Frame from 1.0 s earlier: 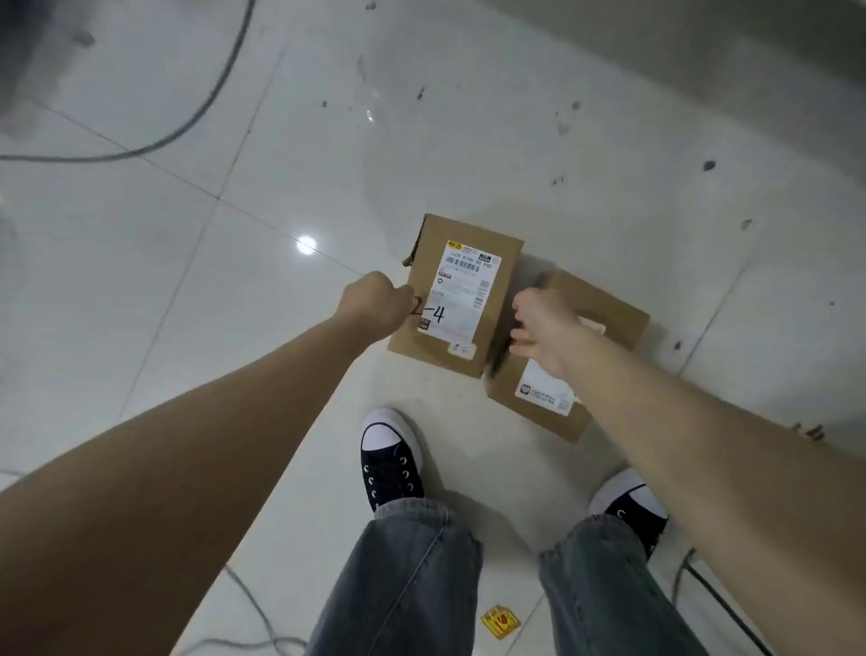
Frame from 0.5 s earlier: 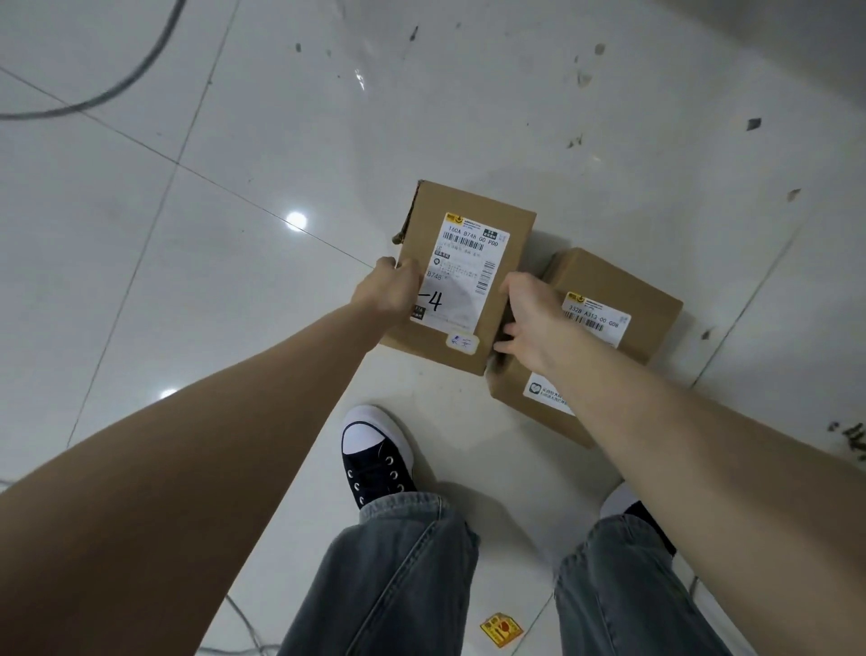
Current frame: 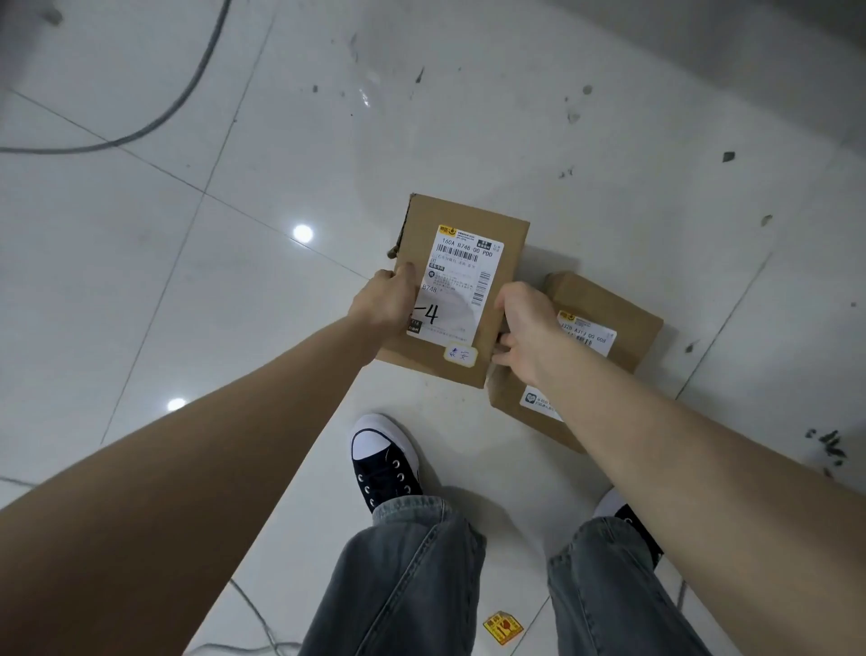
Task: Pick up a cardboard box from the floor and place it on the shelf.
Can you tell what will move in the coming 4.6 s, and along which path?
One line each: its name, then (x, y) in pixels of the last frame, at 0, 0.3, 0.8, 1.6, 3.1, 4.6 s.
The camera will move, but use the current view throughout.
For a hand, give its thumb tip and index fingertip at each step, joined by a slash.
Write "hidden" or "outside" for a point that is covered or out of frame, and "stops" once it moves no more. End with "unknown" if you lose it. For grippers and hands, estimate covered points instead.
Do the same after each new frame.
cardboard box with green tape marked 2-4: (453, 291) (465, 214) hidden hidden hidden hidden
left hand: (406, 266)/(412, 291) (389, 170)/(409, 226) unknown
right hand: (496, 309)/(473, 304) (537, 240)/(504, 225) unknown

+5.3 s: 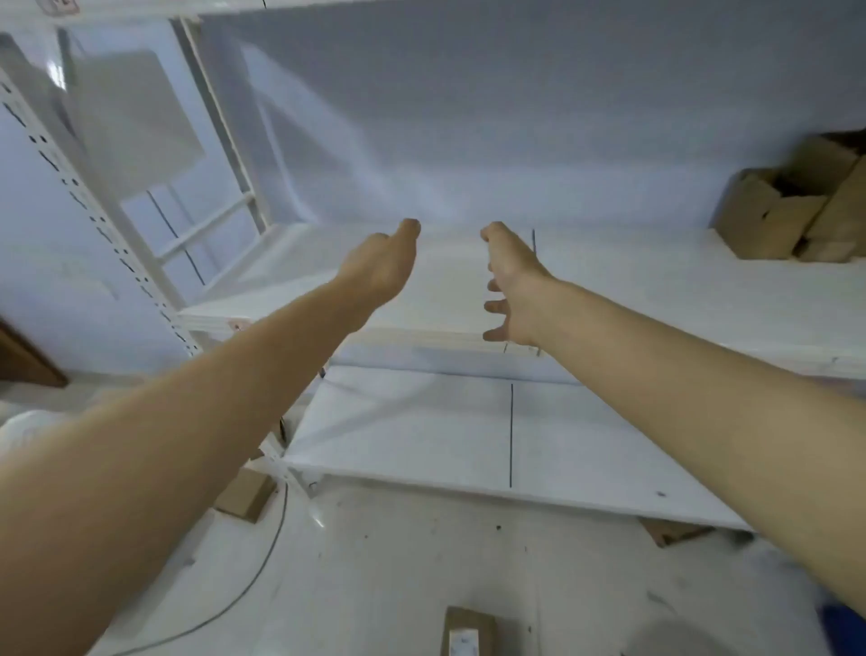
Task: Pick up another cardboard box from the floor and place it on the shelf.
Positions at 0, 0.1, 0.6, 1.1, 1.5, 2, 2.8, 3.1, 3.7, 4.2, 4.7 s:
cardboard box with white shipping label: (468, 636) (468, 636) (468, 636) (468, 636) (468, 636) (463, 642) (451, 553) (437, 497) (406, 302) outside outside
left hand: (408, 217)/(404, 253) (422, 297)/(418, 328) (428, 523)/(426, 550) (429, 619)/(434, 640) (441, 632)/(443, 647) (453, 633)/(453, 650) (429, 546)/(440, 565) (409, 485)/(424, 502) (361, 278)/(388, 307) outside outside
right hand: (486, 229)/(484, 252) (484, 305)/(481, 326) (497, 524)/(498, 543) (499, 626)/(487, 639) (493, 636)/(483, 651) (495, 648)/outside (487, 550)/(472, 560) (483, 488)/(465, 498) (490, 278)/(455, 300) outside outside

